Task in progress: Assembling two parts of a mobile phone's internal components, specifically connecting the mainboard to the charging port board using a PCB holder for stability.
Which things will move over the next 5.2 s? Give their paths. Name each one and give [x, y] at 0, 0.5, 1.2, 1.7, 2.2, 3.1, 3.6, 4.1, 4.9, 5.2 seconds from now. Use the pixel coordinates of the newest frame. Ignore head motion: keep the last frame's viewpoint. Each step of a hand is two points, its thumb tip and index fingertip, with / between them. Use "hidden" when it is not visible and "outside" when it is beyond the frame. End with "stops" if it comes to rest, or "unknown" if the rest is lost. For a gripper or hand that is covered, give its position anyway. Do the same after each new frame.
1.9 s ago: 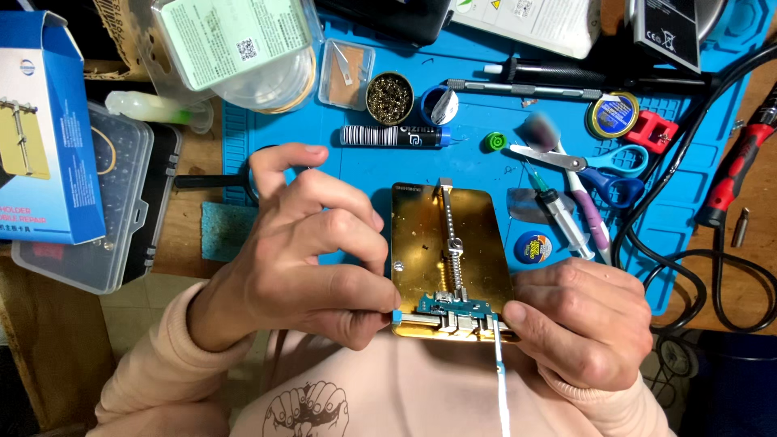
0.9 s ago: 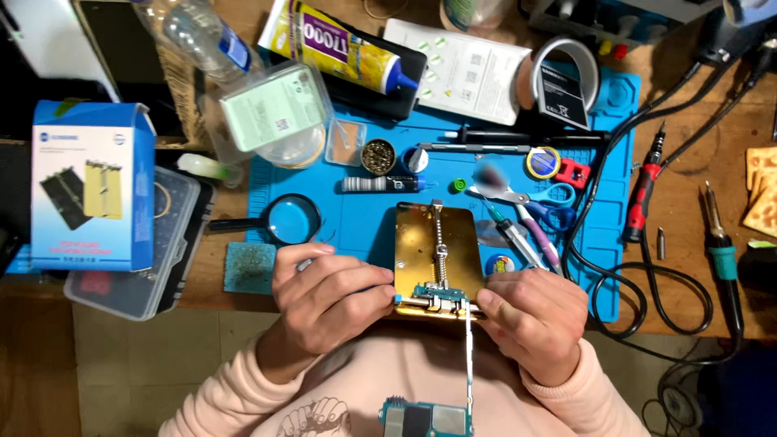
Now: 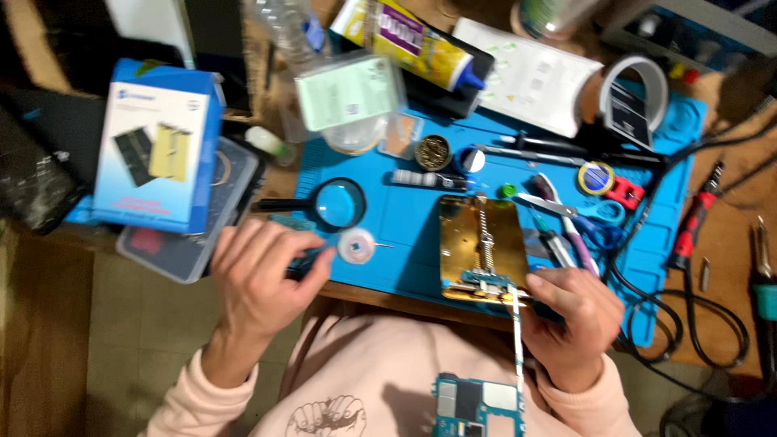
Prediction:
gold PCB holder: [483, 249] [485, 246] [489, 243] [489, 247] [487, 252] [484, 254] [478, 254] [465, 299] [480, 285] [480, 251]
blue phone circuit board with thin connecting arm: [518, 352] [519, 350] [517, 346] [502, 354] [502, 359] [511, 366] [515, 358] [508, 359] [514, 363] [514, 360]
black magnifying glass: [335, 204] [335, 204] [335, 204] [335, 204] [335, 204] [335, 204] [335, 204] [289, 206] [317, 236] [556, 197]
curved metal tweezers: [318, 254] [301, 248] [334, 257] stops
left hand: [332, 243]/[317, 247] [327, 228]/[313, 236] [450, 268]/[439, 267] [432, 249]/[438, 270] [440, 257]/[434, 277] [448, 280]/[433, 290] [439, 268]/[425, 284] [431, 280]/[430, 274] [442, 281]/[427, 287] [449, 279]/[426, 279]
right hand: [521, 287]/[530, 282] [526, 285]/[536, 283] [522, 300]/[533, 283] [509, 300]/[529, 282] [589, 299]/[619, 326] [590, 291]/[594, 284] [536, 264]/[539, 256] [296, 226]/[321, 226] [316, 238]/[308, 226] [598, 235]/[645, 203]

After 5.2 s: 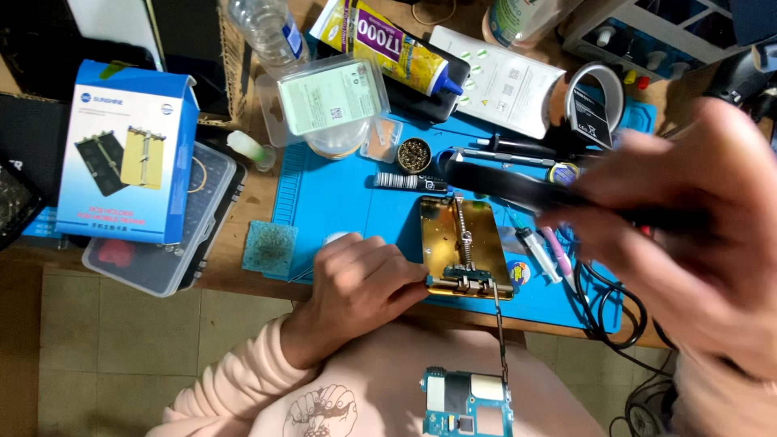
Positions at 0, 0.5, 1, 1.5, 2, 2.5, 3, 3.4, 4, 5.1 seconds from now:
blue phone circuit board with thin connecting arm: [501, 348] [499, 317] [496, 301] [470, 276] [468, 276] [466, 275] [493, 290] [490, 280] [501, 325] [499, 305]
black magnifying glass: [534, 192] [491, 378] [480, 355] [472, 339] [469, 339] [466, 325] [468, 343] [465, 333] [462, 314] hidden
left hand: [436, 275]/[413, 277] [429, 259]/[420, 269] [426, 278]/[423, 270] [418, 269]/[424, 269] [420, 267]/[420, 271] [422, 268]/[418, 269] stops
right hand: [577, 223]/[617, 193] [550, 368]/[552, 355] [540, 355]/[539, 331] [527, 328]/[526, 311] [521, 328]/[527, 316] [515, 327]/[528, 324] [525, 338]/[539, 335] [518, 331]/[535, 326] [508, 319]/[522, 311] [539, 336]/[583, 373]

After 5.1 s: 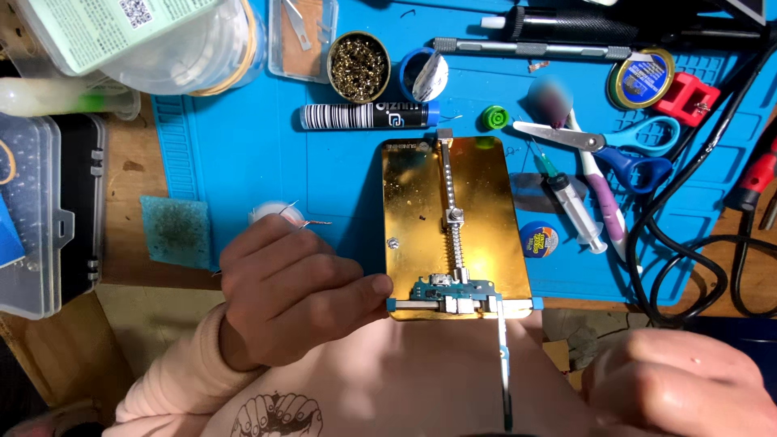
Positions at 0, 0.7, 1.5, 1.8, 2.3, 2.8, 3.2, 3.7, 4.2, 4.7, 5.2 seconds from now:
blue phone circuit board with thin connecting arm: [504, 353] [503, 349] [501, 348] [499, 348] [499, 348] [502, 347] [502, 345] [501, 343] [454, 293] [504, 356] [502, 350]
black magnifying glass: hidden [460, 407] [464, 406] [466, 408] [466, 407] [466, 403] [465, 401] [466, 399] [522, 366] [614, 220] [578, 219]
left hand: [387, 292]/[383, 281] [382, 281]/[383, 283] [380, 278]/[387, 283] [380, 280]/[389, 291] [387, 279]/[389, 291] [381, 282]/[385, 284] [385, 287]/[382, 284] [383, 290]/[382, 283] [382, 304]/[382, 284] [384, 291]/[391, 283] [382, 286]/[390, 281]
right hand: [565, 398]/outside [539, 388]/[584, 409] [563, 354]/[608, 421] [540, 357]/[606, 428] [540, 365]/[601, 426] [541, 387]/[575, 405] [547, 397]/[570, 398] [546, 384]/[579, 394] [603, 407]/[628, 398] [648, 309]/[640, 304] [619, 306]/[610, 302]

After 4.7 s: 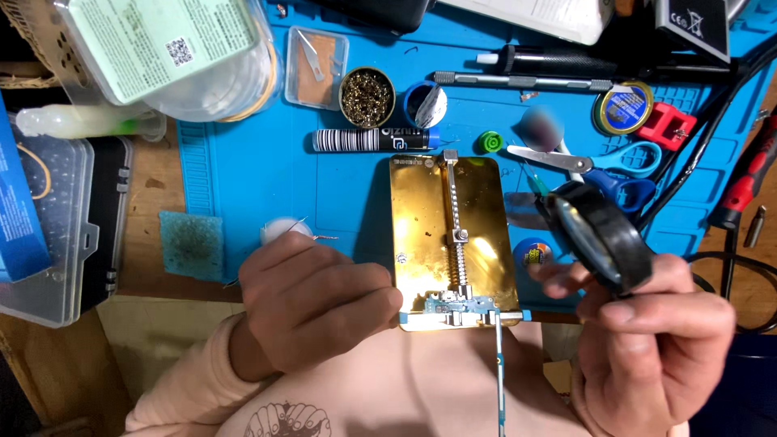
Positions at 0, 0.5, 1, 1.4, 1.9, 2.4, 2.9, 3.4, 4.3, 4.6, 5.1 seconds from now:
gold PCB holder: [453, 239] [451, 237] [454, 239] [438, 228] [428, 220] [429, 221] [436, 232] [418, 233] [415, 213] [418, 213] [411, 224]
blue phone circuit board with thin connecting arm: [499, 364] [497, 358] [500, 370] [463, 371] [469, 364] [468, 363] [501, 379] [542, 347] [524, 315] [524, 312] [518, 331]
black magnifying glass: [597, 239] [563, 233] [591, 217] [557, 218] [551, 216] [533, 233] [589, 249] [560, 217] [621, 225] [600, 232] [613, 247]
left hand: [389, 303]/[395, 296] [387, 299]/[394, 294] [382, 292]/[395, 295] [371, 277]/[372, 293] [375, 266]/[370, 284] [398, 310]/[370, 287] [412, 329]/[391, 308] [419, 314]/[409, 317] [417, 274]/[408, 295] [438, 283]/[410, 285] [431, 306]/[400, 305]
right hand: [630, 321]/[624, 317] [603, 318]/[595, 314] [595, 301]/[570, 279] [501, 301]/[537, 286] [480, 304]/[528, 280] [474, 294]/[511, 294] [502, 304]/[556, 320] [510, 276]/[553, 291] [698, 360]/[642, 286] [686, 358]/[624, 286] [718, 392]/[622, 283]

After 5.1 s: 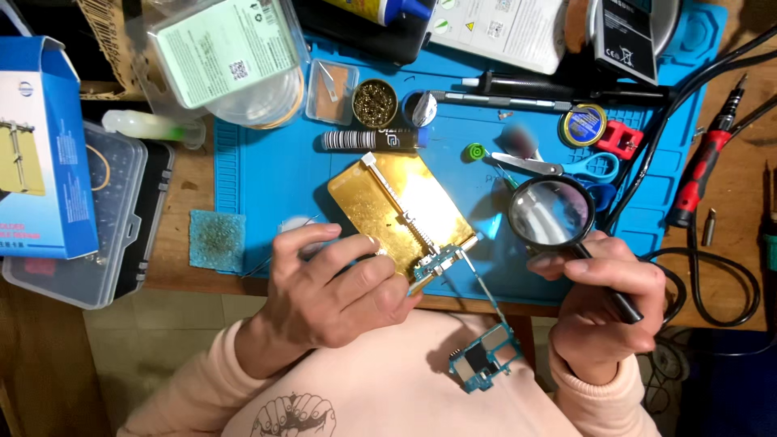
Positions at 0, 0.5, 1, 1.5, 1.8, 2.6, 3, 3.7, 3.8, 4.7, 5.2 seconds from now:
gold PCB holder: [402, 216] [389, 228] [375, 233] [369, 234] [368, 235] [373, 236] [380, 232] [375, 234] [373, 234] [382, 252] [397, 269]
blue phone circuit board with thin connecting arm: [492, 303] [487, 334] [469, 347] [466, 348] [465, 347] [470, 342] [479, 337] [478, 335] [472, 333] [461, 368] [466, 375]
black magnifying glass: [554, 218] [538, 219] [484, 237] [479, 238] [463, 246] [450, 233] stops
left hand: [419, 285]/[392, 285] [390, 311]/[365, 278] [376, 321]/[351, 286] [370, 319]/[346, 288] [370, 319]/[346, 286] [380, 321]/[355, 288] [384, 322]/[359, 291] [390, 319]/[364, 295] [387, 317]/[360, 297] [391, 342]/[399, 285] [396, 258]/[389, 233]
right hand: [651, 343]/[580, 268] [566, 285]/[566, 275] [526, 305]/[510, 275] [515, 280]/[500, 280] [512, 283]/[496, 286] [473, 267]/[479, 263] [458, 295]/[489, 264] [446, 283]/[462, 254] [439, 284]/[455, 254] [436, 299]/[440, 279] [449, 320]/[454, 305]

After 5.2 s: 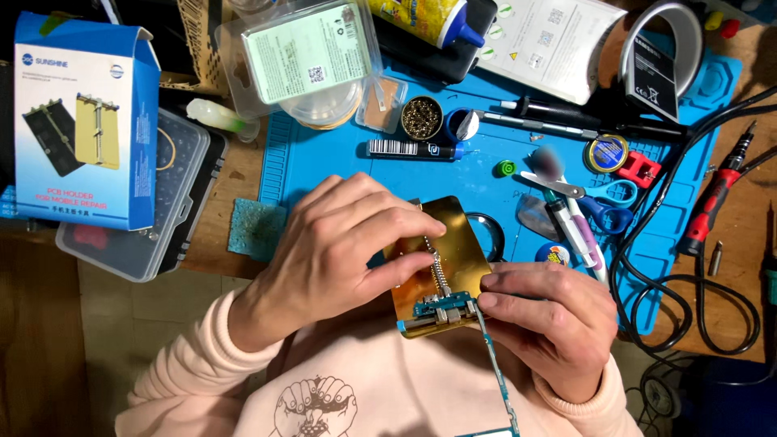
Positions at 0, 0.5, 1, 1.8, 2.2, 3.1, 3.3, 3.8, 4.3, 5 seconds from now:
gold PCB holder: [437, 263] [438, 263] [436, 264] [428, 261] [430, 260] [429, 257] [428, 258] [427, 259] [430, 252] [438, 237]
blue phone circuit board with thin connecting arm: [495, 367] [491, 366] [490, 367] [490, 368] [502, 368] [509, 361] [508, 361] [505, 392] [523, 398] [566, 391]
left hand: [439, 252]/[436, 228] [426, 232]/[438, 240] [437, 238]/[437, 236] [437, 350]/[406, 289] [437, 347]/[408, 288] [434, 339]/[412, 287] [436, 338]/[403, 292] [434, 343]/[401, 294] [442, 326]/[405, 300] [423, 292]/[446, 266]
right hand: [481, 316]/[487, 301] [480, 316]/[486, 301] [474, 320]/[469, 302] [457, 339]/[462, 307] [465, 329]/[479, 314] [480, 319]/[484, 306] [476, 322]/[479, 306] [486, 349]/[491, 343] [500, 373]/[520, 377] [544, 336]/[577, 365]

